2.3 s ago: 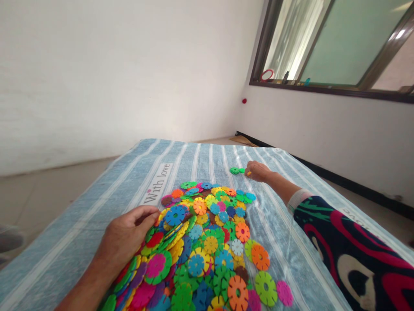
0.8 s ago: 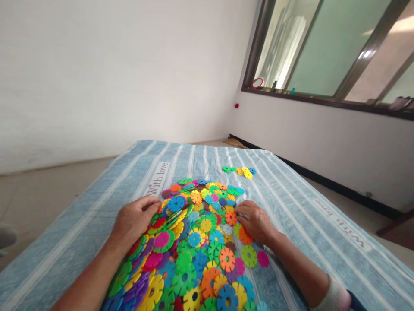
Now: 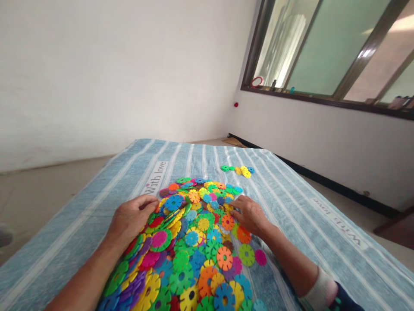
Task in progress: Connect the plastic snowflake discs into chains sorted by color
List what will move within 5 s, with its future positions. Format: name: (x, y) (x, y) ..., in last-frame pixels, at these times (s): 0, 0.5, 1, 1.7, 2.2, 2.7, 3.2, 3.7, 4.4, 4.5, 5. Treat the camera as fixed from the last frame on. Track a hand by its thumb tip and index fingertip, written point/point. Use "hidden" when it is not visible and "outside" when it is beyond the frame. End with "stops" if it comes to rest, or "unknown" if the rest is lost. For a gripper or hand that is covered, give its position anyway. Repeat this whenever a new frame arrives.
small yellow snowflake disc: (231, 206) (238, 192) (243, 181) (239, 172) (239, 172) (237, 171) (237, 171) hidden hidden hidden hidden
right hand: (231, 212)/(228, 209) (237, 204)/(236, 212) (246, 179)/(245, 184) (240, 169)/(241, 173) (241, 169)/(241, 172) (238, 175)/(235, 174) (239, 174)/(237, 177) (238, 178)/(237, 180) (241, 197)/(237, 199) (240, 199)/(235, 200) (232, 211)/(226, 210)

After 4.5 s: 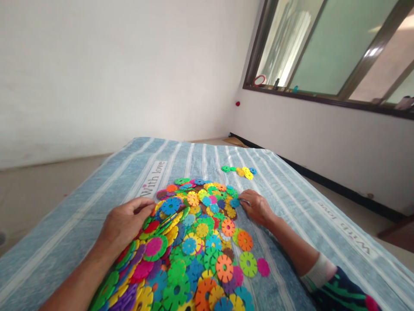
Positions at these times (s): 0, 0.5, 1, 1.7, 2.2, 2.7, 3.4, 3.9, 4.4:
small yellow snowflake disc: (231, 212) (230, 211) (237, 205) (247, 197) (246, 175) (241, 173) stops
right hand: (241, 201)/(237, 203) (233, 215)/(226, 214) (230, 214)/(229, 219) (248, 192)/(247, 199) (249, 175)/(245, 177) (245, 172)/(241, 173) stops

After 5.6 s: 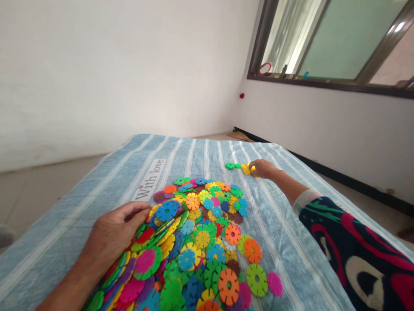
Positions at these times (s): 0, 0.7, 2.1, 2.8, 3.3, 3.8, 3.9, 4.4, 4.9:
left hand: (149, 211)/(151, 211) (149, 211)/(150, 211) (149, 210)/(151, 210) (148, 209)/(150, 209) (145, 206)/(147, 208) (144, 211)/(147, 208) (144, 213)/(148, 209) (145, 217)/(149, 214) (144, 219)/(148, 218)
right hand: (254, 172)/(249, 169) (256, 176)/(258, 168) (254, 178)/(259, 177) (255, 181)/(259, 175) (257, 219)/(252, 221) (257, 224)/(251, 227) (257, 225)/(251, 227) (259, 228)/(252, 227) (259, 229)/(251, 227)

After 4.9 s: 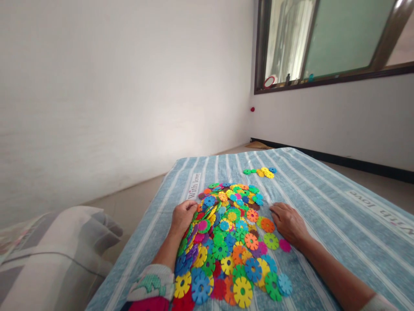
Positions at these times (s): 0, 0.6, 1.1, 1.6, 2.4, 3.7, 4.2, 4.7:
large green snowflake disc: (239, 274) (239, 274) (239, 274) (239, 274) (239, 274) hidden hidden (247, 269)
large yellow snowflake disc: (243, 292) (243, 292) (243, 292) (243, 292) (243, 292) (239, 273) (236, 268) (241, 246)
right hand: (274, 213)/(269, 213) (272, 212)/(268, 212) (272, 212)/(268, 212) (274, 214)/(268, 212) (273, 216)/(267, 215) (239, 283)/(234, 260) (236, 280)/(242, 265) (238, 261)/(251, 262)

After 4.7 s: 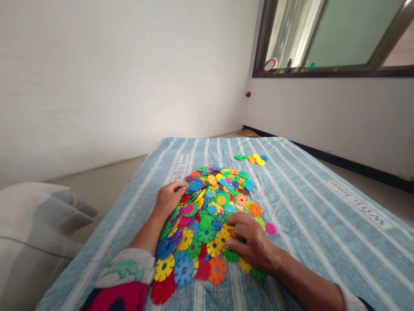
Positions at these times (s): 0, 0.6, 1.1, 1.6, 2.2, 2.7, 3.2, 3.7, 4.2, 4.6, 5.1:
large green snowflake disc: (232, 253) (236, 255) (229, 266) (229, 266) (227, 270) (226, 269) (249, 205) (265, 189) (256, 175) (238, 156) (236, 157)
right hand: (224, 246)/(236, 247) (234, 226)/(237, 234) (250, 251)/(250, 240) (258, 272)/(252, 262) (228, 270)/(226, 262) (226, 280)/(222, 264) (245, 208)/(250, 210) (266, 194)/(264, 195) (259, 177)/(257, 180) (241, 159)/(238, 161) (240, 159)/(237, 161)

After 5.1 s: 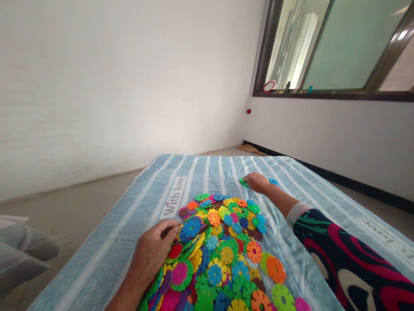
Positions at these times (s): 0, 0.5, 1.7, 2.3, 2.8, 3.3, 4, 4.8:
right hand: (249, 183)/(245, 184) (247, 181)/(244, 182) (250, 180)/(241, 177) (252, 178)/(247, 173) (266, 209)/(263, 214) (274, 232)/(268, 234) (275, 234)/(271, 235) (272, 243)/(268, 243)

